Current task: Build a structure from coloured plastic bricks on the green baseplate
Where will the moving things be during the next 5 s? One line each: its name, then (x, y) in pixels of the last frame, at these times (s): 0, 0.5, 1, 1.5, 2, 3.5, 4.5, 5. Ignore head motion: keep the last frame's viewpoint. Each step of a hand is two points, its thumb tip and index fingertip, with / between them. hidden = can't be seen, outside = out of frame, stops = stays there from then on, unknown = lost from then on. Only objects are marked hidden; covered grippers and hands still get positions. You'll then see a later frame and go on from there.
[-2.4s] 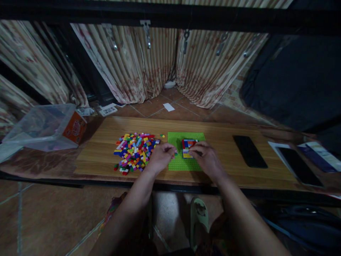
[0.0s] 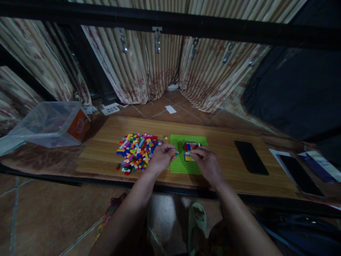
left hand: (176, 150)/(177, 151) (177, 151)/(178, 153) (178, 152)/(179, 154) (182, 154)/(185, 154) (187, 153)/(187, 155) (179, 150)/(181, 151) (184, 163)/(191, 158) (188, 158)/(188, 148)
right hand: (192, 153)/(190, 155) (188, 153)/(186, 157) (190, 157)/(184, 158) (186, 153)/(184, 153) (188, 151)/(186, 152) (188, 155)/(186, 155) (192, 162)/(185, 154) (191, 153)/(188, 154)

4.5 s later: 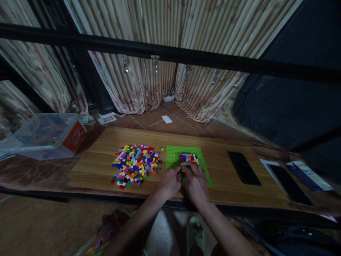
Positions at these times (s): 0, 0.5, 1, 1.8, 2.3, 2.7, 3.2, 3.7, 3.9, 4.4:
small pink brick: hidden (183, 167) (182, 169) (181, 174) (182, 176) (182, 176) (182, 171) (182, 167) (183, 167) (188, 164)
left hand: (181, 175)/(188, 170) (185, 170)/(184, 160) (188, 173)/(186, 165) (182, 176)/(186, 169) (185, 179)/(190, 170) (185, 179)/(189, 170) (182, 175)/(186, 167) (185, 170)/(185, 161) (187, 170)/(186, 162) (177, 170)/(180, 164)
right hand: (189, 174)/(182, 166) (188, 165)/(184, 166) (188, 168)/(187, 171) (188, 168)/(183, 169) (189, 167)/(186, 166) (190, 168)/(187, 169) (192, 172)/(186, 169) (188, 167)/(185, 169) (187, 167)/(184, 170) (192, 165)/(188, 166)

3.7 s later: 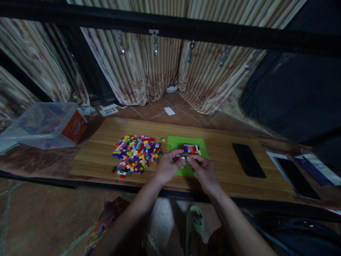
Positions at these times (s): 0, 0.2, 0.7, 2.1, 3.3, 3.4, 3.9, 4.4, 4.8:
small white brick: hidden hidden hidden hidden hidden hidden (178, 158) (182, 165) (182, 165)
left hand: (186, 161)/(186, 152) (187, 161)/(186, 153) (177, 161)/(180, 155) (182, 167)/(187, 161) (185, 161)/(184, 161) (185, 161)/(184, 161) (179, 160)/(180, 161) (181, 167)/(184, 159) (182, 169)/(186, 160)

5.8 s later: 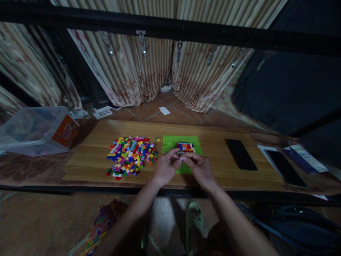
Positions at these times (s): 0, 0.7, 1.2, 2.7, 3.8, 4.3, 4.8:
small white brick: (181, 159) (194, 157) hidden hidden hidden hidden hidden
left hand: (182, 162)/(182, 151) (189, 164)/(188, 151) (184, 162)/(185, 159) (193, 159)/(194, 158) (191, 159)/(191, 154) (160, 141)/(164, 134) unknown
right hand: (183, 157)/(181, 160) (196, 156)/(194, 159) (198, 157)/(196, 159) (203, 151)/(200, 156) (193, 155)/(193, 155) (198, 151)/(195, 155) (196, 151)/(194, 153)

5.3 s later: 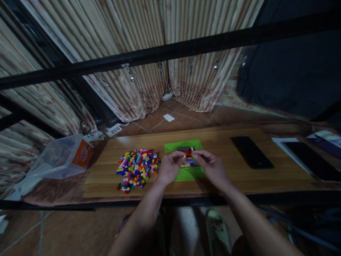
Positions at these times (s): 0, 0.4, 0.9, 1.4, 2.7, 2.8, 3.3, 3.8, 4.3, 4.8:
left hand: (185, 159)/(187, 157) (192, 161)/(193, 161) (180, 160)/(182, 158) (181, 161)/(184, 160) (191, 165)/(194, 164) (191, 165)/(193, 164) (190, 164)/(190, 162) (189, 165)/(189, 161) (162, 170)/(163, 166) (158, 172)/(160, 171)
right hand: (195, 156)/(192, 154) (191, 159)/(189, 159) (194, 164)/(192, 165) (193, 163)/(192, 165) (198, 159)/(195, 159) (198, 159)/(195, 159) (195, 159)/(197, 159) (192, 161)/(198, 159) (196, 157)/(199, 156) (192, 157)/(193, 156)

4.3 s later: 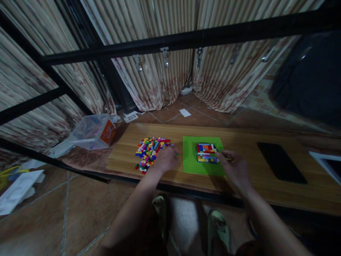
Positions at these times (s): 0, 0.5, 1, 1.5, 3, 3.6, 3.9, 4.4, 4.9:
left hand: (179, 159)/(180, 155) (175, 160)/(177, 160) (199, 157)/(203, 154) (200, 155)/(204, 153) (203, 166)/(208, 160) (207, 173)/(210, 162) (206, 173)/(210, 162) (205, 172)/(209, 162) (200, 162)/(204, 158)
right hand: (217, 153)/(219, 153) (213, 152)/(213, 152) (202, 155)/(201, 154) (209, 154)/(208, 150) (210, 157)/(207, 155) (209, 158)/(208, 156) stops

